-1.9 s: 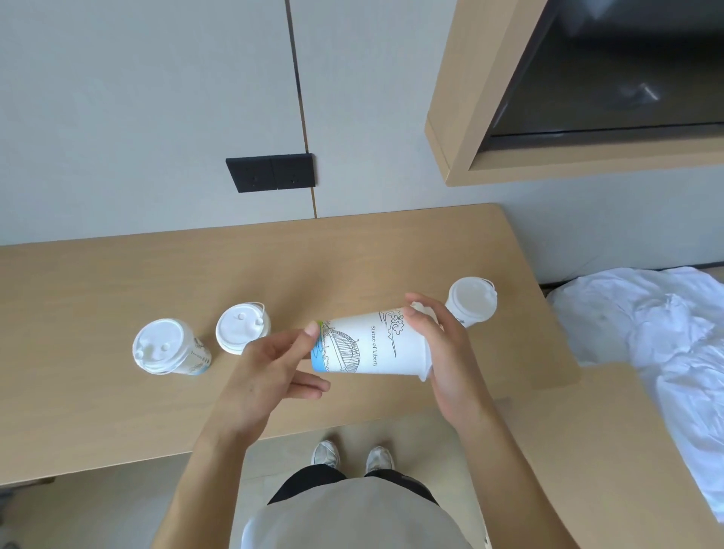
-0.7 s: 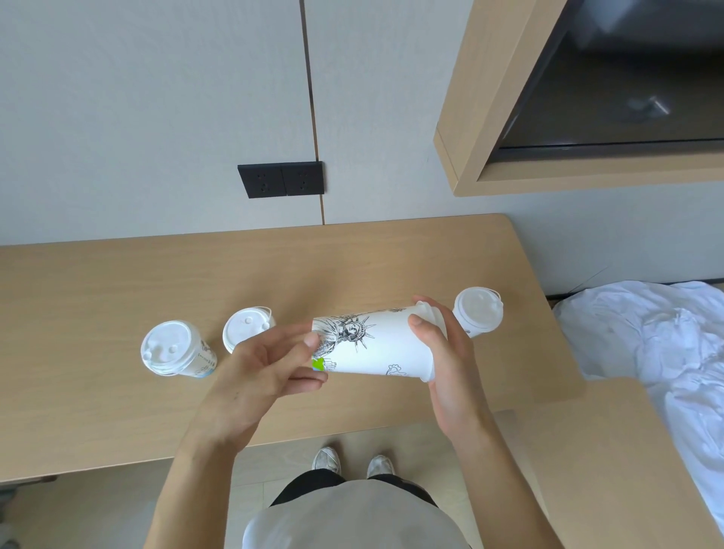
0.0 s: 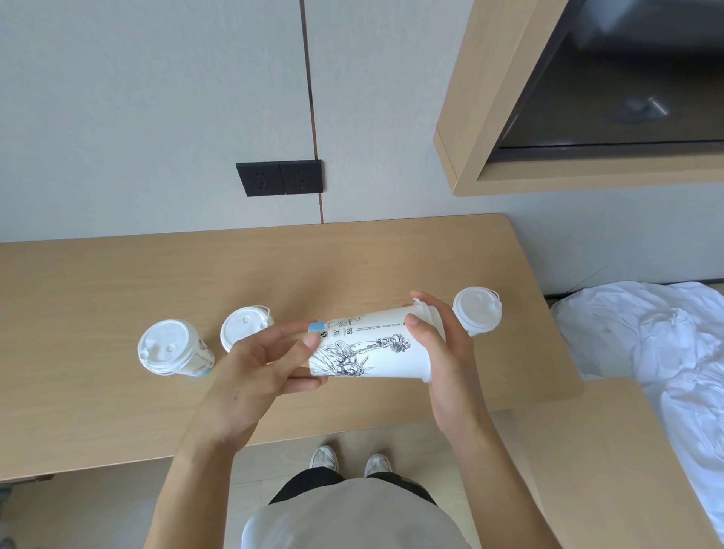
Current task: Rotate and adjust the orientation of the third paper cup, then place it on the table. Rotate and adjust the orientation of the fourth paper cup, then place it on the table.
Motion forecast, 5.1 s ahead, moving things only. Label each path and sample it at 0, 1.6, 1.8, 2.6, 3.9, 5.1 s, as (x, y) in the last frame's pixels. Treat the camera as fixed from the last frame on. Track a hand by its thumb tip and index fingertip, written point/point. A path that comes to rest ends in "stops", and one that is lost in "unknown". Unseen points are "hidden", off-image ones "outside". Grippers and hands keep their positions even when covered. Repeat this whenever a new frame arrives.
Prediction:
white lidded paper cup: (372, 345) (370, 344) (379, 337) (407, 314) (305, 322) (318, 326)
left hand: (322, 337)/(317, 323) (323, 355)/(315, 319) (335, 338)/(330, 306) (405, 382)/(386, 306) (315, 379)/(296, 331) (479, 326)/(452, 295)
right hand: (405, 320)/(406, 293) (407, 323)/(403, 297) (421, 313)/(404, 304) (435, 294)/(434, 284) (288, 333)/(315, 290) (464, 330)/(490, 279)

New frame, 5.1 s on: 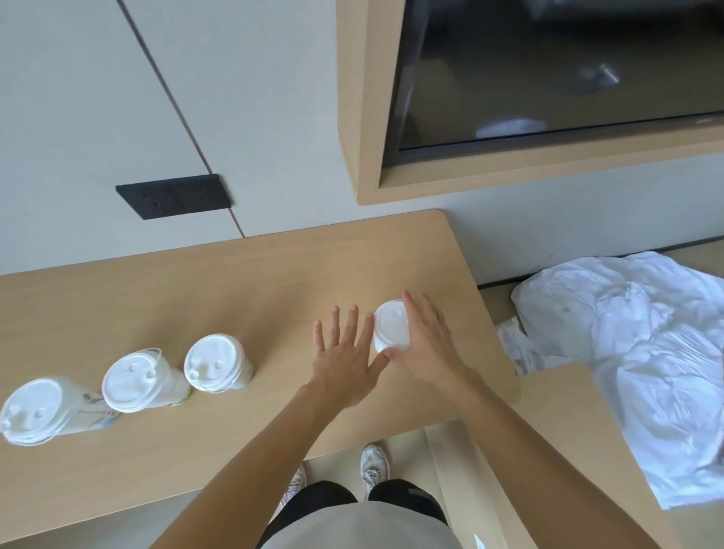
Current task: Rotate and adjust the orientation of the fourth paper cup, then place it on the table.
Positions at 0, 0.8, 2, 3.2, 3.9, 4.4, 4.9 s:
white lidded paper cup: (393, 327) (384, 372) (401, 377) (401, 377) (401, 377) (401, 377) (389, 375)
left hand: (391, 349)/(368, 313) (375, 394)/(354, 366) (392, 307)/(387, 307) (358, 337)/(356, 348) (351, 326)/(350, 316) (366, 422)/(370, 378) (351, 389)/(346, 366)
right hand: (381, 351)/(408, 291) (369, 399)/(394, 331) (433, 341)/(438, 358) (399, 318)/(413, 311) (396, 323)/(416, 311) (363, 376)/(369, 352) (385, 345)/(387, 337)

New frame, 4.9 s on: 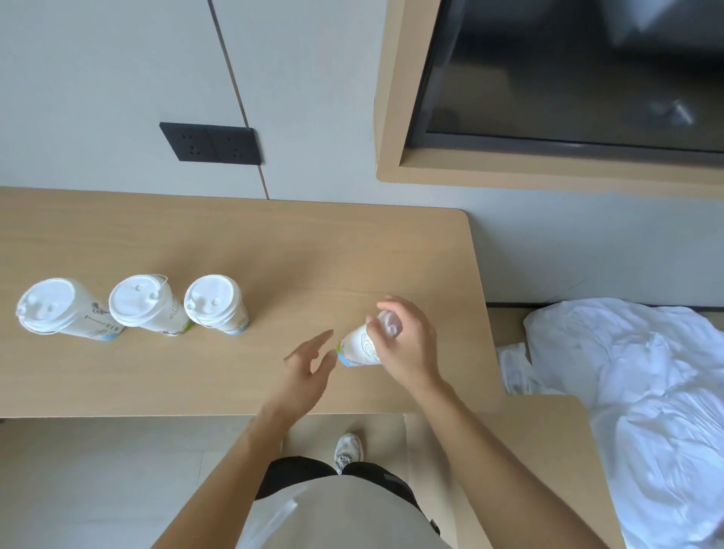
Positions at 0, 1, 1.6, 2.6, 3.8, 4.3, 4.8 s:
white lidded paper cup: (368, 341) (254, 310) (250, 280) (253, 276) (273, 280) (356, 287) (349, 296)
left hand: (332, 353)/(333, 332) (212, 301)/(228, 274) (207, 282)/(226, 256) (210, 281)/(221, 248) (226, 272)/(233, 247) (338, 341)/(329, 262) (364, 358)/(347, 279)
right hand: (373, 317)/(378, 311) (326, 281)/(331, 267) (323, 252)/(329, 241) (319, 255)/(326, 233) (333, 260)/(340, 242) (377, 275)/(350, 270) (388, 269)/(384, 267)

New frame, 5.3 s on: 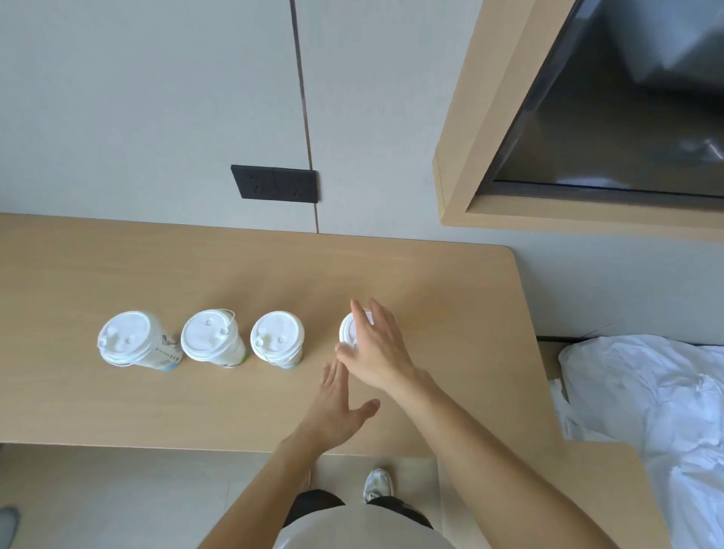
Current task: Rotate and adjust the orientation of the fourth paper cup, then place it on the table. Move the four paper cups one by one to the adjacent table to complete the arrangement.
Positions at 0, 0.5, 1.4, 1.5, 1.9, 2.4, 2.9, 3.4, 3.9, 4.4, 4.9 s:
white lidded paper cup: (278, 340) (278, 340) (278, 340) (278, 340) (293, 326) (441, 369) outside outside outside outside outside
white lidded paper cup: (354, 331) (337, 327) (352, 333) (352, 333) (364, 340) (507, 426) outside outside outside outside outside
left hand: (379, 398)/(357, 341) (360, 392)/(337, 340) (301, 371)/(261, 351) (303, 364)/(263, 344) (316, 343)/(284, 322) (450, 402)/(434, 351) outside outside outside outside outside
right hand: (341, 341)/(357, 298) (324, 333)/(340, 295) (322, 361)/(387, 336) (321, 354)/(384, 333) (335, 347)/(376, 339) (463, 414)/(516, 431) outside outside outside outside outside

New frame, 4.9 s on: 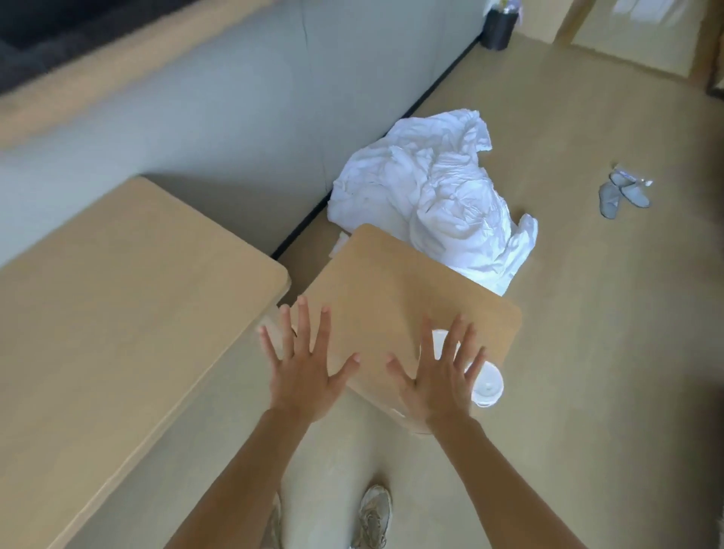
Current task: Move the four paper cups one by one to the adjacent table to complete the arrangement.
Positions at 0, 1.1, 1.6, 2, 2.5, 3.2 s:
white lidded paper cup: outside outside outside outside (215, 308) (332, 296)
white lidded paper cup: outside outside outside outside (308, 307) (386, 319)
left hand: (356, 354)/(321, 309) outside outside outside (245, 329)/(190, 297) (345, 312)/(325, 284)
right hand: (389, 351)/(428, 316) outside outside outside (270, 322)/(336, 297) (363, 319)/(400, 320)

